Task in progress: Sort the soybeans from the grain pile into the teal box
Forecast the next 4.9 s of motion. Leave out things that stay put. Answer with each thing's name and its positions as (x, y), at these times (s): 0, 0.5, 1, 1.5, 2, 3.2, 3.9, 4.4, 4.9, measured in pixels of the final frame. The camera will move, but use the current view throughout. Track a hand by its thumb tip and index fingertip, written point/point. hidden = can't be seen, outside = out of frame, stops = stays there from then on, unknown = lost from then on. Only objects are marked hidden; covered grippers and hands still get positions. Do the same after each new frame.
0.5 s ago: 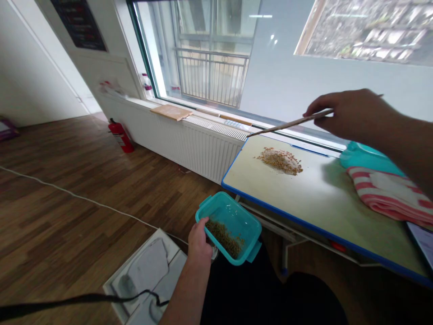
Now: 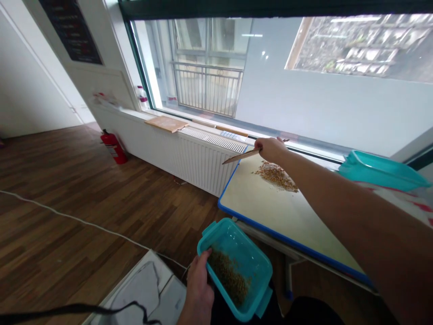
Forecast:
teal plastic box: (235, 268) (235, 269) (241, 270) (241, 263) (233, 251) (227, 238) (228, 242) (226, 243) (227, 250)
brown cardboard sheet: (253, 153) (248, 158) (255, 168) (256, 176) (258, 183) (255, 153) (245, 173) (245, 194) (248, 216)
left hand: (210, 250)/(208, 251) (212, 251)/(209, 253) (218, 254)/(215, 254) (219, 249)/(214, 250) (214, 246)/(209, 255) (207, 234)/(202, 240) (210, 238)/(206, 240) (208, 242)/(202, 248) (210, 245)/(205, 251)
right hand: (262, 151)/(256, 150) (260, 156)/(254, 155) (269, 165)/(261, 163) (272, 175)/(265, 172) (274, 183)/(267, 180) (269, 153)/(258, 151) (261, 175)/(247, 171) (268, 196)/(250, 191) (274, 217)/(253, 211)

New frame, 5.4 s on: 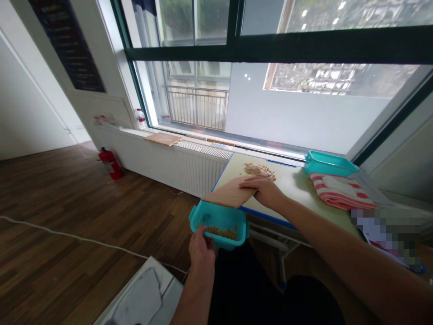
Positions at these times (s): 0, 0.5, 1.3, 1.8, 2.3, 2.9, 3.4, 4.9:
brown cardboard sheet: (233, 192) (255, 168) (241, 178) (236, 182) (229, 188) (221, 192) (217, 192) (256, 160)
right hand: (254, 189)/(239, 188) (264, 172)/(262, 169) (247, 177)/(243, 175) (241, 181)/(239, 180) (236, 190)/(235, 189) (230, 197)/(229, 196) (227, 199)/(227, 198) (262, 159)/(262, 157)

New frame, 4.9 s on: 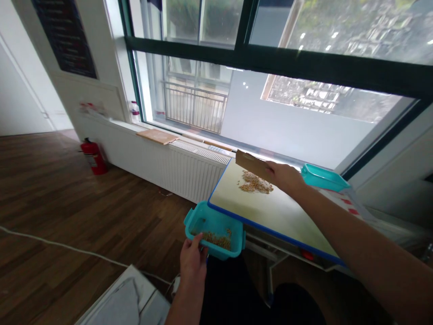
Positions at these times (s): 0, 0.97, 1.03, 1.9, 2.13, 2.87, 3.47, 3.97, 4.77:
teal plastic box: (215, 230) (208, 226) (208, 226) (222, 235) (226, 237) (230, 242) (214, 232) (211, 225) (213, 223)
brown cardboard sheet: (260, 169) (241, 175) (241, 175) (244, 182) (246, 186) (245, 197) (235, 164) (227, 170) (225, 183)
soybeans: (256, 184) (245, 184) (246, 185) (247, 188) (247, 191) (243, 200) (249, 197) (249, 197) (244, 197)
left hand: (202, 234)/(196, 238) (196, 230)/(190, 236) (196, 230)/(190, 235) (208, 237)/(202, 243) (213, 239)/(207, 244) (215, 242)/(210, 248) (198, 234)/(192, 240) (196, 222)/(190, 230) (197, 219)/(190, 227)
right hand: (266, 169)/(265, 167) (248, 175)/(243, 173) (247, 175)/(243, 173) (251, 182)/(245, 179) (252, 185)/(247, 182) (256, 194)/(247, 191) (242, 166)/(236, 163) (234, 170)/(229, 168) (235, 184)/(228, 182)

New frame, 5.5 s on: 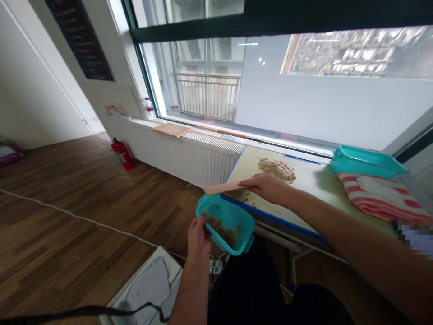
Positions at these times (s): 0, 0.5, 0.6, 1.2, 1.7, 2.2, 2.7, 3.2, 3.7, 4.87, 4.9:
teal plastic box: (226, 222) (228, 222) (227, 222) (235, 229) (236, 228) (236, 230) (236, 229) (236, 228) (236, 230) (251, 236) (252, 236)
brown cardboard sheet: (231, 188) (233, 199) (233, 200) (234, 209) (286, 185) (321, 199) (340, 190) (312, 191) (308, 192) (284, 188) (284, 188)
soybeans: (238, 195) hidden hidden hidden (263, 195) (263, 195) (263, 195) (263, 195) (262, 195) (259, 200) (259, 200)
left hand: (207, 216)/(202, 220) (208, 214)/(204, 217) (209, 214)/(205, 217) (216, 221)/(211, 225) (220, 226)/(214, 233) (221, 226)/(215, 234) (221, 227)/(215, 234) (222, 227)/(216, 234) (221, 227)/(216, 234) (238, 235)/(232, 243) (239, 235)/(233, 244)
right hand: (246, 188)/(238, 186) (249, 199)/(239, 197) (251, 200)/(240, 198) (255, 206)/(242, 206) (301, 188)/(296, 181) (341, 193)/(342, 184) (348, 191)/(345, 182) (324, 190)/(321, 184) (318, 192)/(314, 185) (289, 194)/(290, 192) (289, 194)/(289, 192)

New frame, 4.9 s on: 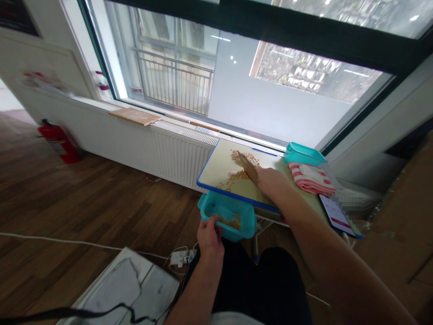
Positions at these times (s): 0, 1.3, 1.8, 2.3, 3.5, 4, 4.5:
teal plastic box: (227, 215) (220, 208) (216, 208) (215, 208) (210, 207) (212, 210) (222, 215)
brown cardboard sheet: (253, 172) (244, 183) (240, 187) (241, 185) (216, 175) (222, 187) (227, 194)
soybeans: (236, 178) (225, 183) (219, 187) (214, 188) (225, 182) (243, 189) hidden
left hand: (216, 216)/(210, 224) (211, 210)/(206, 218) (208, 208)/(204, 216) (207, 207)/(203, 215) (197, 206)/(192, 212) (200, 209)/(196, 214) (211, 215)/(207, 220)
right hand: (256, 177)/(256, 176) (240, 177)/(241, 175) (235, 179)/(235, 176) (238, 177)/(239, 175) (236, 175)/(223, 173) (246, 185)/(230, 183) (253, 190)/(236, 188)

